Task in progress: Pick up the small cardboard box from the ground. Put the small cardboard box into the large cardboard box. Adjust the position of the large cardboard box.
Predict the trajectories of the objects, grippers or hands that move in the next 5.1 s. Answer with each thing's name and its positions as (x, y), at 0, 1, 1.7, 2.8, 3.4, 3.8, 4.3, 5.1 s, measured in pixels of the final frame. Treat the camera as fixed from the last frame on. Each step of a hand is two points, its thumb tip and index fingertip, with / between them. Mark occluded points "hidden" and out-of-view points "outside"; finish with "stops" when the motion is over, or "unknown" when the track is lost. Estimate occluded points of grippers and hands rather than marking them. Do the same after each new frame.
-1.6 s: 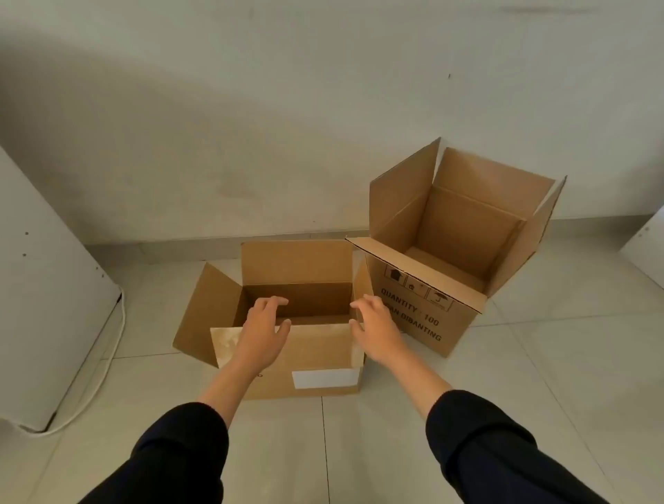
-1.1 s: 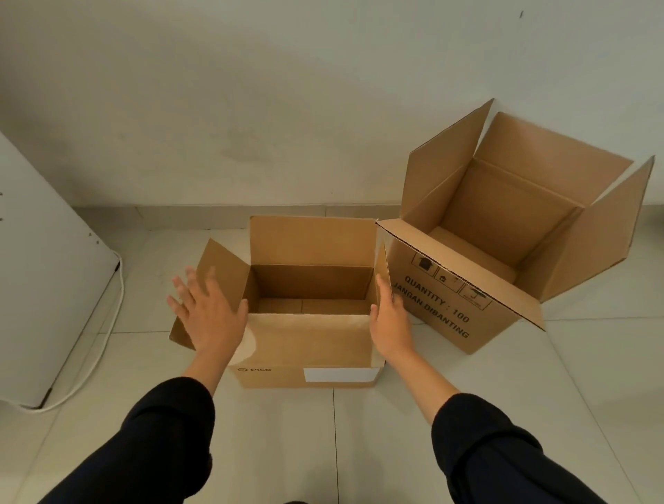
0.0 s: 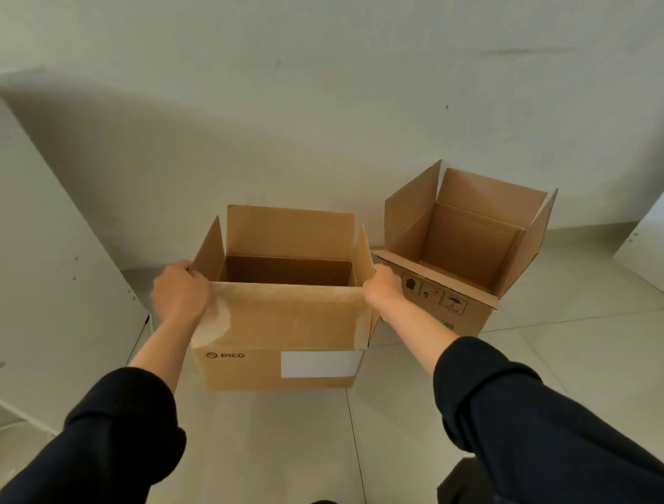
small PICO cardboard box: (285, 303) (426, 163) (533, 161) (511, 185) (489, 239) (489, 239) (495, 242) (487, 243)
large printed cardboard box: (459, 255) (459, 255) (459, 255) (459, 255) (459, 255) (501, 242) (506, 243) (495, 245)
left hand: (189, 274)/(198, 271) (317, 104)/(333, 95) (465, 141)/(451, 126) (529, 210)/(496, 194) (493, 254)/(470, 232) (431, 281)/(394, 262) (488, 269)/(439, 255) (422, 225)/(401, 208)
right hand: (374, 282)/(373, 268) (583, 113)/(558, 113) outside/(655, 109) (576, 129)/(573, 123) (506, 214)/(501, 196) (532, 246)/(543, 208) (559, 236)/(565, 211) (553, 251)/(561, 233)

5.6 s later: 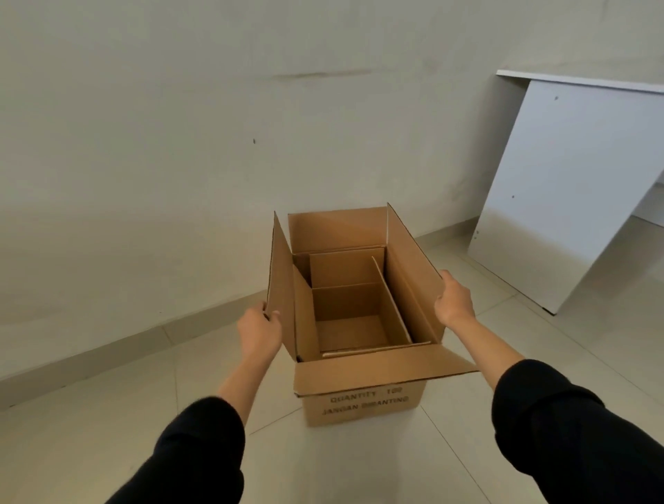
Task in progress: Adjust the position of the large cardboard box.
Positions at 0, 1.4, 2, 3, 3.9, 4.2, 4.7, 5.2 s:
small PICO cardboard box: (348, 307) (442, 292) (446, 260) (509, 279) (524, 249) (533, 245) (538, 245) (531, 235)
large printed cardboard box: (355, 322) (427, 306) (438, 287) (470, 293) (488, 271) (494, 265) (490, 265) (477, 256)
left hand: (273, 310)/(267, 306) (381, 297)/(366, 288) (398, 273)/(390, 264) (464, 288)/(446, 279) (484, 261)/(468, 253) (524, 255)/(486, 236) (587, 298)/(571, 283) (554, 294)/(541, 277)
right hand: (443, 294)/(439, 268) (489, 352)/(469, 338) (503, 299)/(486, 290) (567, 320)/(556, 317) (578, 282)/(566, 278) (592, 269)/(578, 267) (601, 264)/(581, 264) (587, 270)/(577, 268)

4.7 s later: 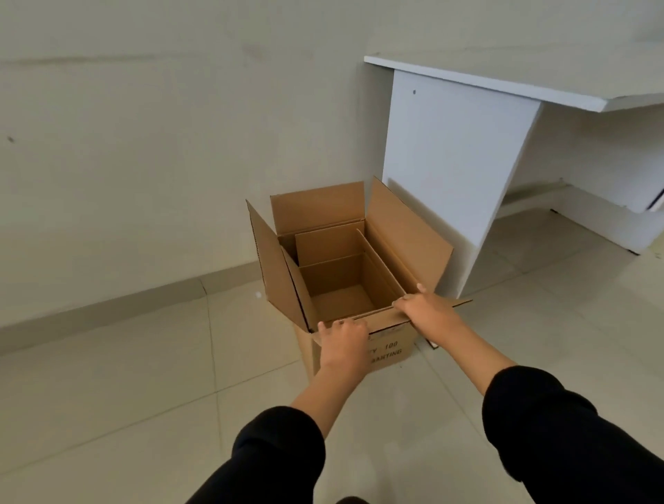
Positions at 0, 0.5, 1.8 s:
small PICO cardboard box: (339, 279) (354, 262) (358, 235)
large printed cardboard box: (348, 289) (360, 269) (365, 242)
left hand: (365, 353)/(362, 330) (357, 339)/(353, 316) (376, 294)/(371, 276)
right hand: (413, 307)/(396, 304) (412, 311)/(403, 307) (404, 273)/(399, 272)

